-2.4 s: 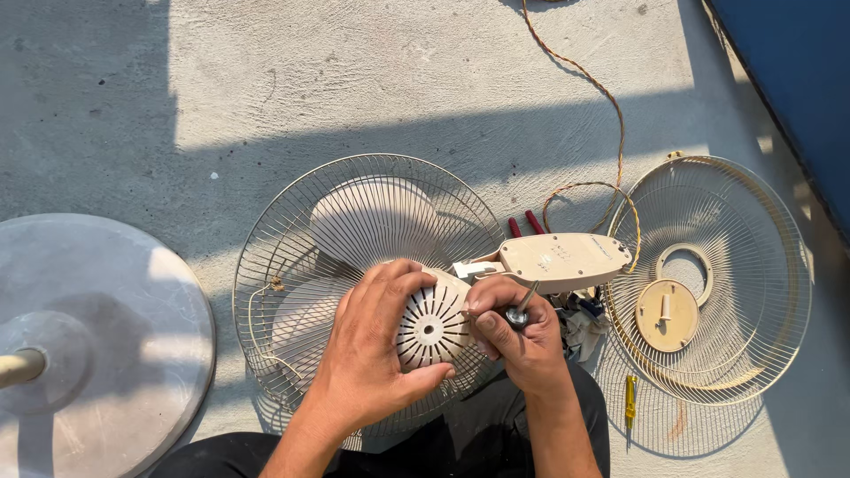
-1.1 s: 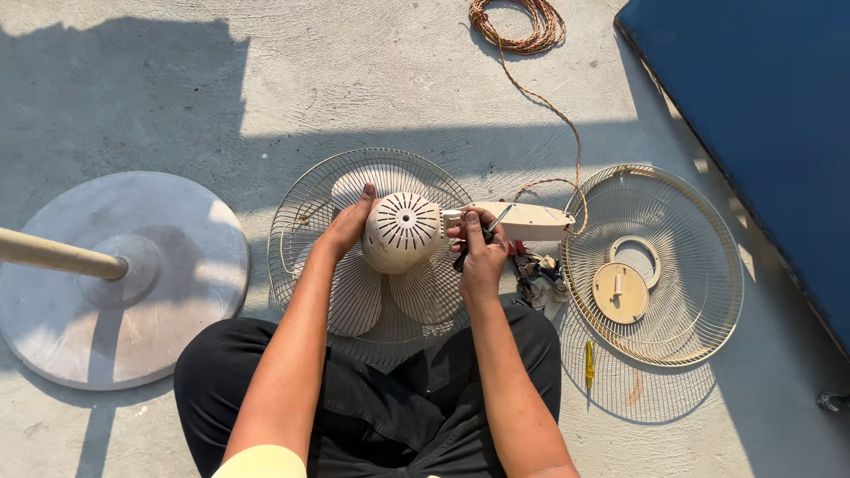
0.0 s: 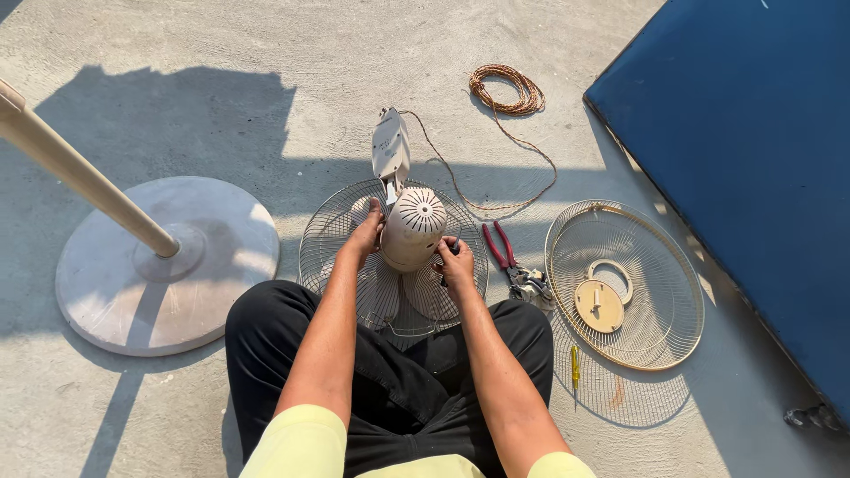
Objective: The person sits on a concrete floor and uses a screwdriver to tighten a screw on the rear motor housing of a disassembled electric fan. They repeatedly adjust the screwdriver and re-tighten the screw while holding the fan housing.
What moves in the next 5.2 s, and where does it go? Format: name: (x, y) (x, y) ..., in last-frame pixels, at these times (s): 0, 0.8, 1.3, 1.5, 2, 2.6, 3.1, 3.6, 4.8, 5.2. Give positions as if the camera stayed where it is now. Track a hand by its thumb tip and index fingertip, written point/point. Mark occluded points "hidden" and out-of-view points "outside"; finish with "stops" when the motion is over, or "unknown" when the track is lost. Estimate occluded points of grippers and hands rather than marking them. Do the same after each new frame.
beige fan head with rear grille: (409, 231) (405, 263) (410, 259) (413, 248) (416, 236) (416, 241) (417, 241) (418, 241) (409, 241) (411, 239)
black-handled screwdriver: (450, 252) (453, 269) (480, 246) (493, 251) (479, 265) (478, 261) (481, 257) (477, 259) (454, 257) (454, 258)
small metal screw: hidden hidden hidden hidden (448, 267) (448, 262) (448, 260) (447, 266) (425, 260) (425, 260)
left hand: (376, 192)/(386, 210) (391, 204)/(388, 226) (382, 191)/(379, 194) (430, 266)/(392, 226) (443, 277)/(405, 223) (444, 280)/(405, 225) (448, 283)/(409, 226) (447, 283)/(409, 226) (433, 287)/(408, 235) (432, 288)/(408, 234)
right hand: (436, 230)/(436, 231) (429, 251)/(429, 259) (475, 219)/(470, 223) (478, 238)/(474, 238) (458, 264)/(455, 258) (452, 261)/(452, 251) (454, 258)/(454, 251) (453, 262)/(455, 254) (427, 264)/(424, 247) (426, 267)/(423, 250)

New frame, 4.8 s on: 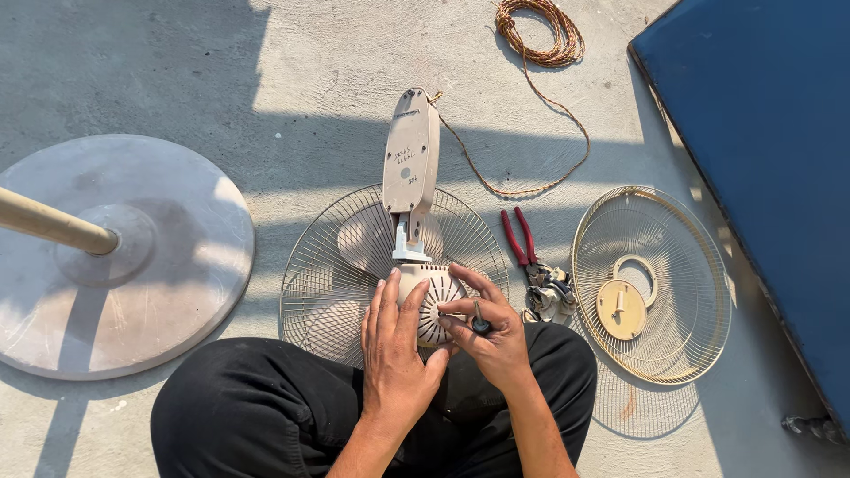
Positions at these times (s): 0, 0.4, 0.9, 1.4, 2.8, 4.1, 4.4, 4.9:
black-handled screwdriver: (479, 324) (479, 323) (478, 320) (492, 313) (502, 319) (482, 326) (480, 330) (456, 351)
right hand: (443, 325)/(442, 306) (442, 328)/(440, 307) (442, 325)/(441, 305) (464, 319)/(463, 287) (507, 330)/(546, 314) (482, 336)/(511, 305) (471, 336)/(497, 314) (435, 348)/(455, 332)

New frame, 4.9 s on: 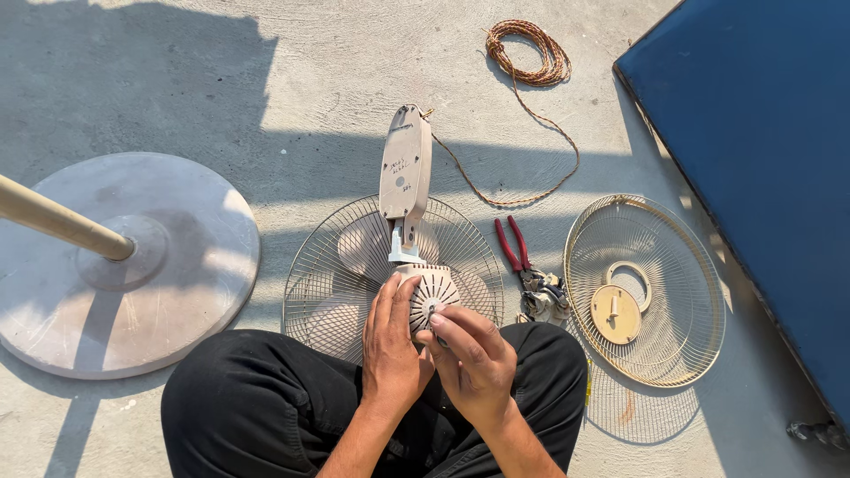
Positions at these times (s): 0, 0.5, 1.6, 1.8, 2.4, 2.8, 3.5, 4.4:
beige fan head with rear grille: (422, 289) (418, 293) (421, 296) (422, 294) (422, 291) (420, 292) (413, 296) (406, 307)
black-handled screwdriver: (444, 337) (442, 318) (462, 324) (450, 311) (449, 328) (451, 306) (440, 300) (446, 308)
left hand: (437, 339)/(413, 278) (447, 341)/(415, 283) (449, 343)/(415, 283) (448, 342)/(415, 282) (447, 338)/(415, 280) (443, 340)/(414, 280) (400, 323)/(402, 270) (444, 327)/(446, 299)
right hand: (424, 336)/(441, 317) (433, 320)/(439, 285) (446, 325)/(461, 304) (441, 321)/(447, 284) (438, 327)/(445, 298) (434, 311)/(444, 272) (431, 309)/(440, 287) (440, 336)/(433, 277)

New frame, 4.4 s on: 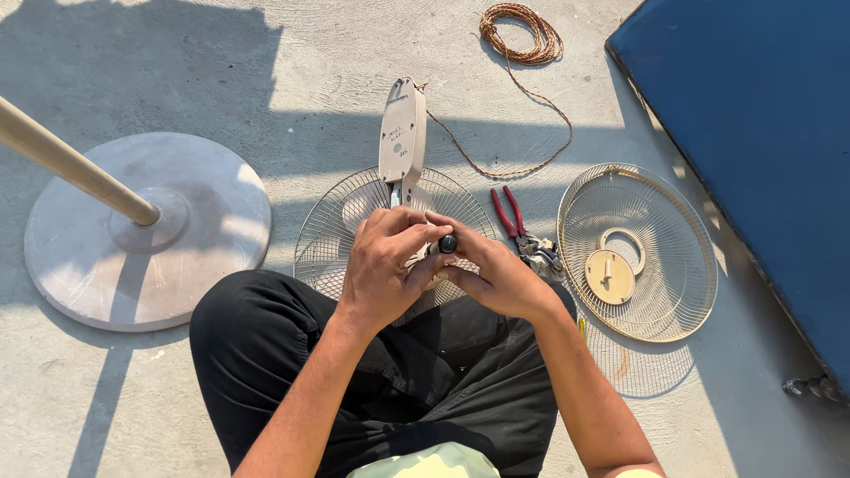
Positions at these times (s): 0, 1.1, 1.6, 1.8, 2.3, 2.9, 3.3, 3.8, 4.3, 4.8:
beige fan head with rear grille: (409, 246) (409, 246) (409, 246) (409, 246) (414, 242) (414, 238) (414, 240) (425, 238) (429, 232) (429, 231)
black-handled screwdriver: (446, 243) (422, 225) (429, 232) (445, 248) (436, 246) (434, 247) (462, 238) (499, 226) (472, 254) (467, 252)
left hand: (444, 259)/(445, 231) (443, 236)/(440, 214) (442, 248)/(435, 217) (448, 273)/(435, 222) (425, 290)/(394, 225) (426, 294)/(402, 230) (428, 291)/(403, 230) (430, 292)/(396, 227) (433, 283)/(407, 210) (420, 285)/(406, 213)
right hand: (442, 270)/(434, 217) (422, 245)/(421, 198) (427, 251)/(431, 198) (438, 257)/(446, 213) (463, 273)/(452, 254) (461, 252)/(462, 246) (446, 259)/(451, 251) (491, 243)/(500, 226) (447, 282)/(455, 224) (448, 283)/(455, 217)

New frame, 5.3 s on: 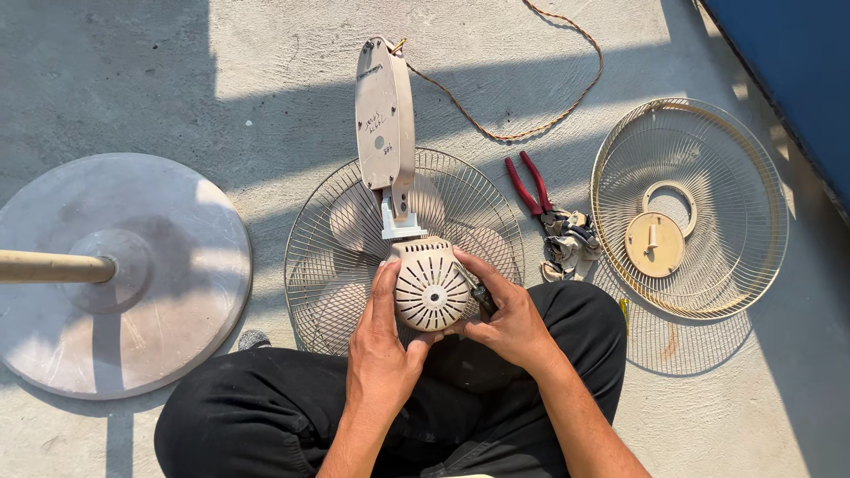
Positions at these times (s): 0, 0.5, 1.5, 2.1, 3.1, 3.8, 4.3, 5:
black-handled screwdriver: (479, 292) (481, 293) (547, 313) (497, 313) (467, 306) (447, 291) (454, 287) (440, 295)
left hand: (426, 337)/(394, 260) (432, 340)/(392, 260) (440, 336)/(392, 262) (444, 338)/(395, 262) (447, 336)/(399, 264) (445, 334)/(398, 263) (445, 331)/(396, 265) (431, 331)/(391, 260)
right hand: (456, 332)/(456, 250) (455, 331)/(459, 251) (553, 327)/(582, 304) (497, 336)/(522, 304) (475, 330)/(488, 310) (465, 316)/(456, 288) (459, 298)/(464, 274) (462, 303)/(461, 293)

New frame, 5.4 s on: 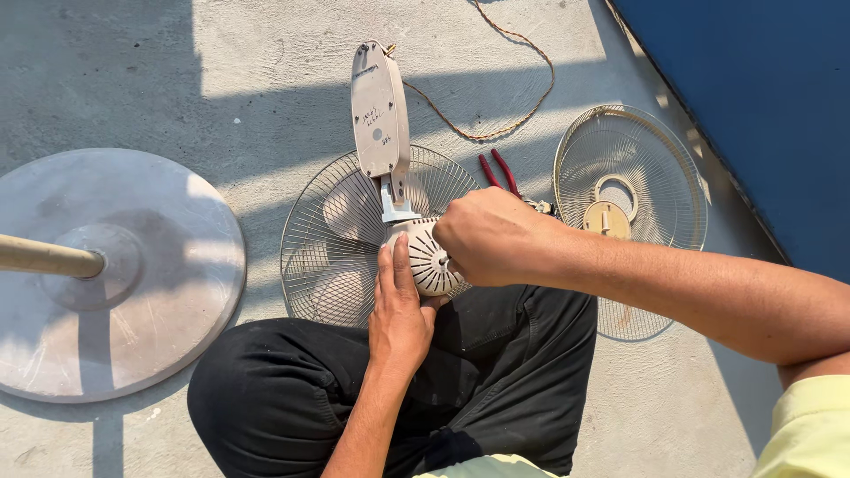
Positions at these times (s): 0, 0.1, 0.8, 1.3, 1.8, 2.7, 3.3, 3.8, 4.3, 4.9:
black-handled screwdriver: (445, 259) (442, 261) (447, 260) hidden hidden hidden hidden hidden (521, 221) (478, 231)
left hand: (436, 304)/(398, 237) (436, 304)/(398, 237) (434, 304)/(398, 237) (433, 307)/(399, 237) (436, 304)/(398, 237) (433, 304)/(400, 237) (432, 307)/(400, 238) (434, 306)/(398, 237) (449, 305)/(400, 235) (451, 292)/(407, 222)
right hand: (467, 264)/(471, 250) (466, 250)/(451, 229) (469, 255)/(446, 227) (440, 264)/(456, 244) (451, 273)/(453, 247) (458, 275)/(457, 274) (454, 274)/(466, 260) (446, 273)/(459, 264) (519, 233)/(519, 207) (467, 238)/(464, 227)

